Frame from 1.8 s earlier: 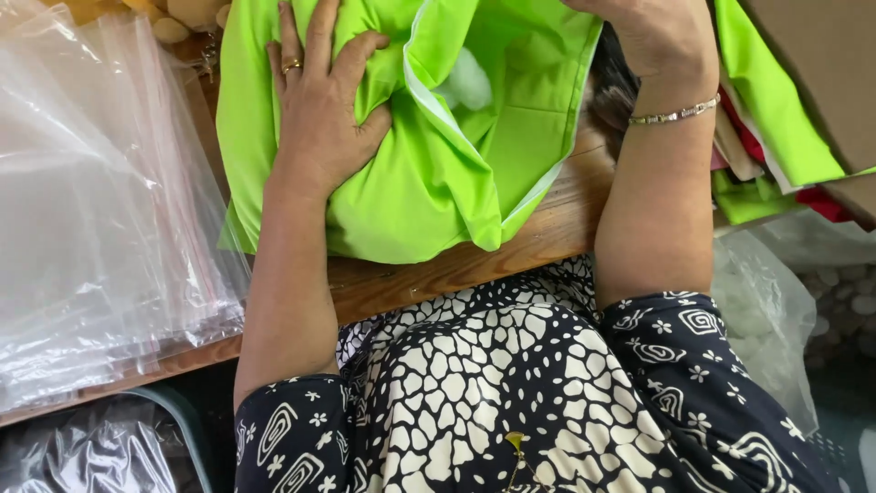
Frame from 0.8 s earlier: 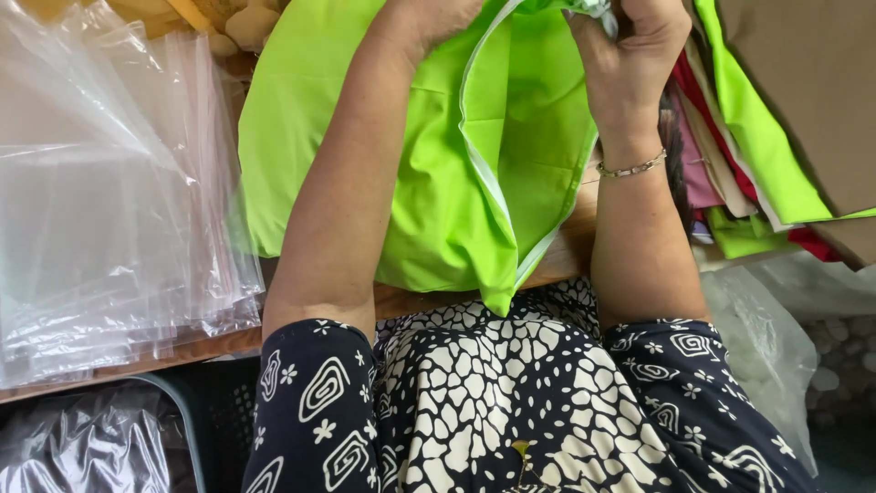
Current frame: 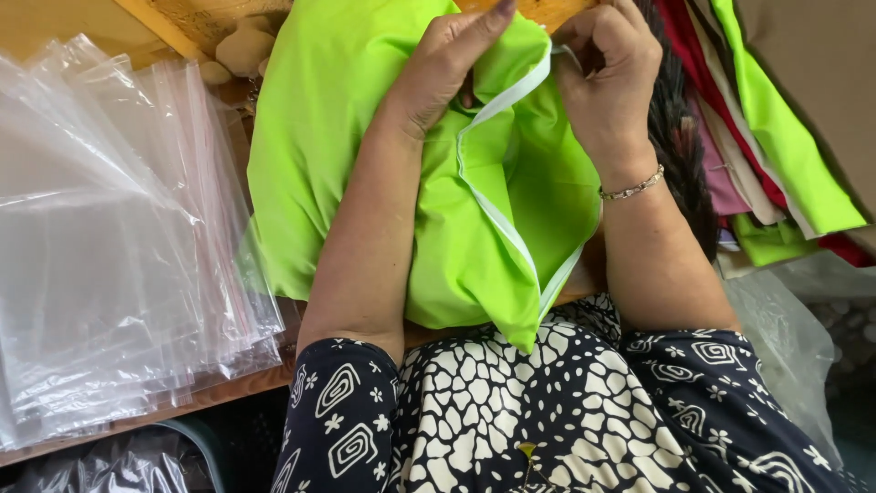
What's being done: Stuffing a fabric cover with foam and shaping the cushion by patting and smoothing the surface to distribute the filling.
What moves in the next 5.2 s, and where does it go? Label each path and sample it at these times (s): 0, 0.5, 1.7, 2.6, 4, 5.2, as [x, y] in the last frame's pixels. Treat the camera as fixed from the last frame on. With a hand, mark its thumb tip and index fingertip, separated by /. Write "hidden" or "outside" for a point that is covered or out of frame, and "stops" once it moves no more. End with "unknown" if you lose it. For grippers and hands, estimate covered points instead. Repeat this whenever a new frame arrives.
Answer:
lime green fabric cushion: [427, 157] [428, 160] [391, 155] [440, 165] [445, 158] [447, 171]
left hand: [509, 15]/[503, 59] [532, 62]/[537, 59] [504, 6]/[469, 9] unknown
right hand: [571, 55]/[566, 54] [528, 55]/[536, 19] [572, 269]/[569, 276] [607, 164]/[572, 147] [439, 165]/[449, 148] outside/[596, 21]

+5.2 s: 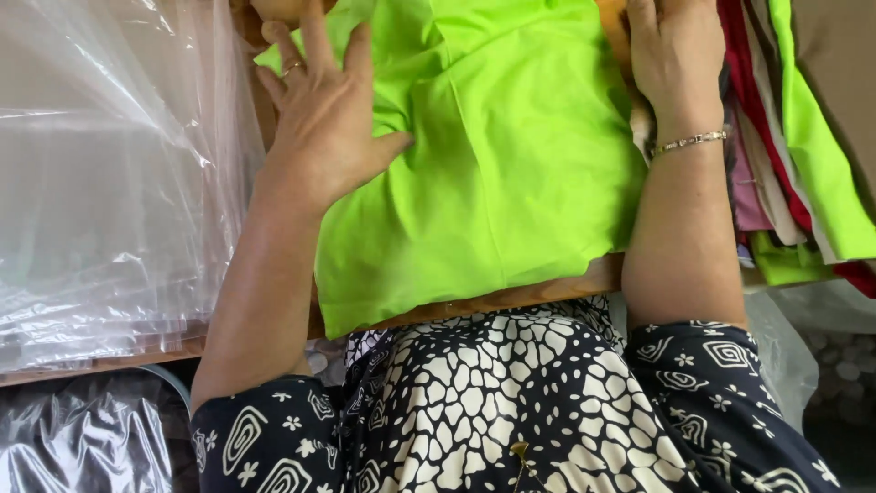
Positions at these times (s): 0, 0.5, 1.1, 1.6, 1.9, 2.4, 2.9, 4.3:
lime green fabric cushion: [472, 151] [459, 175] [461, 161] [469, 146] [457, 156] [452, 149] [473, 137] [466, 138]
left hand: [414, 127]/[375, 31] [458, 113]/[468, 80] [468, 106]/[419, 12] [501, 89]/[453, 1] [448, 108]/[452, 50] [464, 96]/[456, 19] [424, 17]/outside [504, 103]/[477, 44]
right hand: outside/[645, 16] [471, 88]/[485, 84] [488, 92]/[514, 89] [527, 30]/outside [480, 83]/[478, 77] [448, 112]/[464, 84] [585, 4]/[619, 44] [567, 84]/[578, 67]

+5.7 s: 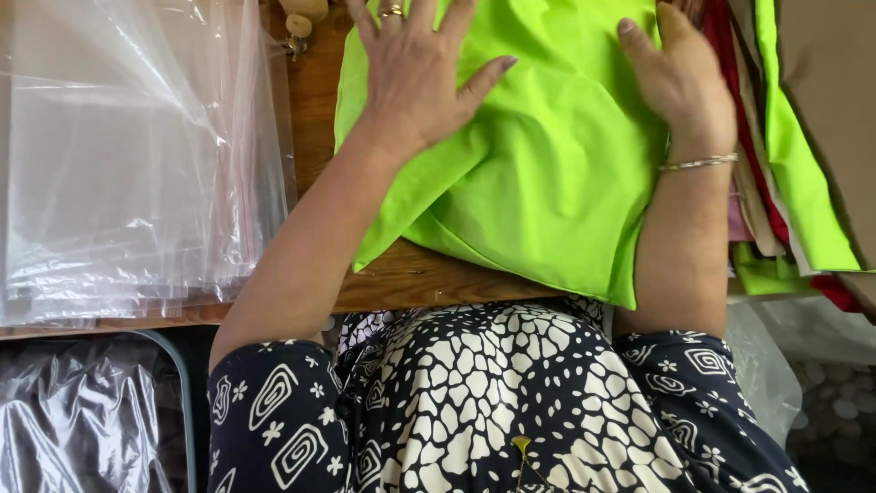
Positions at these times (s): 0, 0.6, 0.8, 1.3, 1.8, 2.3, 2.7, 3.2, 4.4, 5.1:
lime green fabric cushion: [506, 130] [513, 150] [497, 166] [488, 140] [502, 139] [518, 129] [491, 138] [526, 151] [481, 184] [453, 181]
left hand: [517, 65]/outside [451, 133]/[464, 140] [476, 157]/[478, 152] [474, 100]/[448, 55] [405, 61]/[398, 61] [503, 188]/[480, 181] [484, 115]/[454, 39] [456, 112]/[455, 95] [445, 105]/[443, 69] [455, 129]/[421, 44]
right hand: [622, 19]/outside [559, 62]/[597, 13] [512, 107]/[529, 75] [551, 78]/[580, 41] [574, 54]/[592, 41] outside [569, 57]/[587, 4] [600, 44]/outside [494, 102]/[477, 54] [446, 162]/[469, 90]

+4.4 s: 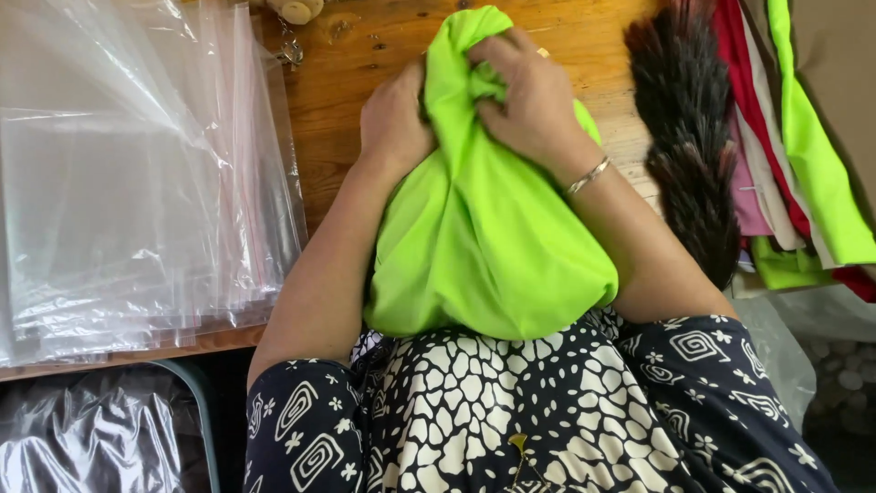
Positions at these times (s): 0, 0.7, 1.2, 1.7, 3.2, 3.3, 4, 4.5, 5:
lime green fabric cushion: [486, 192] [458, 190] [488, 137] [521, 159] [519, 142] [522, 143] [483, 151] [484, 164] [492, 153]
left hand: [445, 113]/[441, 76] [457, 138]/[418, 52] [371, 55]/[363, 69] [429, 169]/[428, 161] [481, 129]/[444, 88] [433, 75]/[399, 55] [430, 122]/[403, 133] [474, 137]/[448, 61] [386, 53]/[347, 17]
right hand: [496, 108]/[477, 61] [450, 172]/[470, 98] [623, 38]/[630, 52] unknown

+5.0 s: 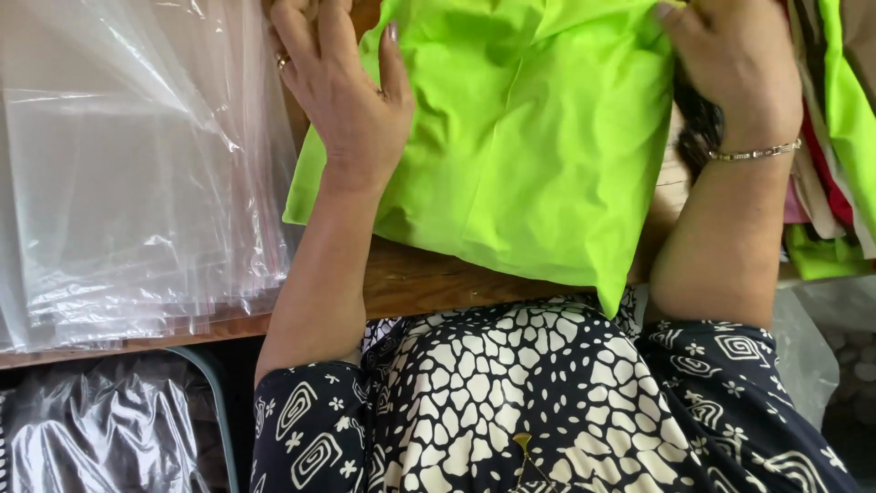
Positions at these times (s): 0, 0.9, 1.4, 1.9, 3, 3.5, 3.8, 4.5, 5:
lime green fabric cushion: [506, 137] [509, 137] [496, 161] [486, 173] [480, 159] [476, 177] [501, 131] [530, 130] [482, 164]
dark feather duster: [698, 130] [698, 130] [698, 130] [698, 130] [698, 130] [698, 130] [698, 130] [708, 102] [712, 93]
left hand: [398, 31]/outside [482, 141]/[406, 42] [366, 64]/[387, 48] [466, 107]/[445, 72] [423, 85]/[363, 41] [449, 81]/[449, 50] [403, 31]/outside [406, 119]/[379, 114] [483, 154]/[430, 76]

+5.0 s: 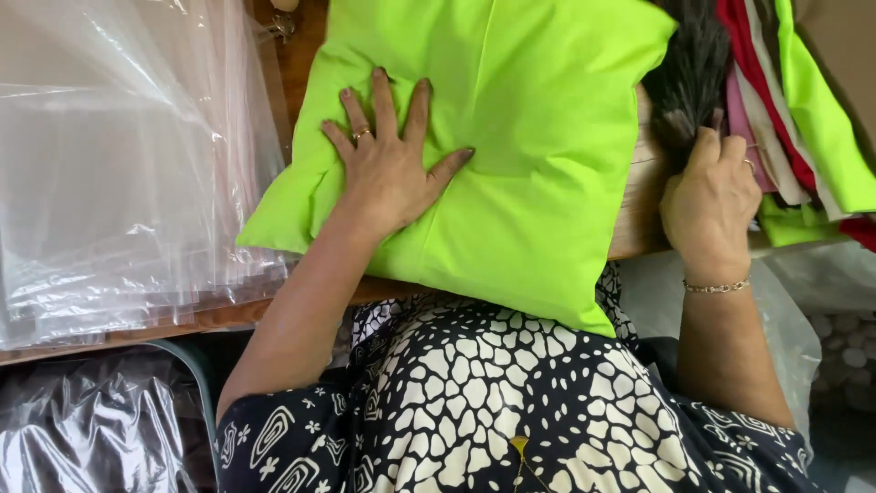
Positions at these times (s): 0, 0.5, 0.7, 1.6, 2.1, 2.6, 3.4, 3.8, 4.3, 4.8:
lime green fabric cushion: [465, 151] [466, 162] [460, 153] [451, 146] [481, 151] [496, 127] [460, 149] [469, 163] [494, 169] [484, 166]
dark feather duster: [691, 75] [498, 137] [571, 88] [557, 49] [600, 151] [691, 49] [566, 86] [499, 119] [489, 148] [567, 62]
left hand: [465, 139]/[412, 66] [514, 195]/[493, 117] [512, 208]/[490, 138] [504, 249]/[505, 179] [445, 185]/[453, 154] [505, 204]/[476, 130] [456, 112]/[418, 43] [484, 128]/[449, 64] [516, 184]/[506, 115] [440, 107]/[384, 22]
right hand: [697, 174]/[713, 136] [633, 196]/[618, 168] [657, 123]/[639, 103] [625, 93]/[635, 42] [662, 224]/[684, 176] [734, 70]/[738, 41] [636, 122]/[621, 105] [598, 115]/[584, 98] [598, 170]/[579, 135] [643, 152]/[626, 114]

